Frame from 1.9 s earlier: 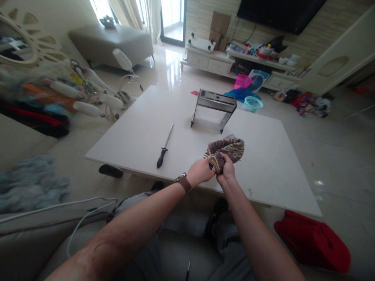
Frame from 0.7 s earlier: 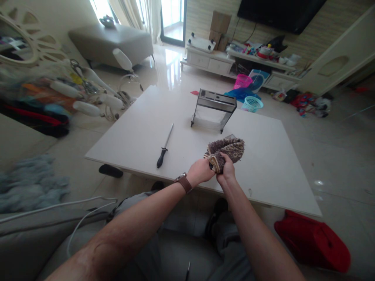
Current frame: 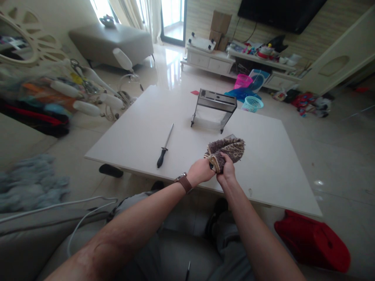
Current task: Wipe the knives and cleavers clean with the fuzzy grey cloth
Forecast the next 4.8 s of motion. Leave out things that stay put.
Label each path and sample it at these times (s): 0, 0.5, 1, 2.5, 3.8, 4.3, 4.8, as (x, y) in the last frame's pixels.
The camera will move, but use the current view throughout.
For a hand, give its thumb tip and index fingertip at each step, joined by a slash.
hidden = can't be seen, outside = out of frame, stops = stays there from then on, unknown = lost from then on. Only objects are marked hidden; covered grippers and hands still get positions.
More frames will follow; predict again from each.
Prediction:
fuzzy grey-brown cloth: (225, 152) (225, 152) (225, 152) (224, 154) (223, 154) (249, 149) (228, 148)
steel cleaver with black handle: (223, 149) (223, 149) (223, 149) (224, 149) (223, 149) (227, 144) (233, 142)
right hand: (220, 153)/(220, 153) (220, 153)/(220, 152) (220, 153)/(220, 152) (219, 154)/(219, 153) (218, 154)/(219, 154) (241, 148)/(240, 148) (223, 150)/(225, 147)

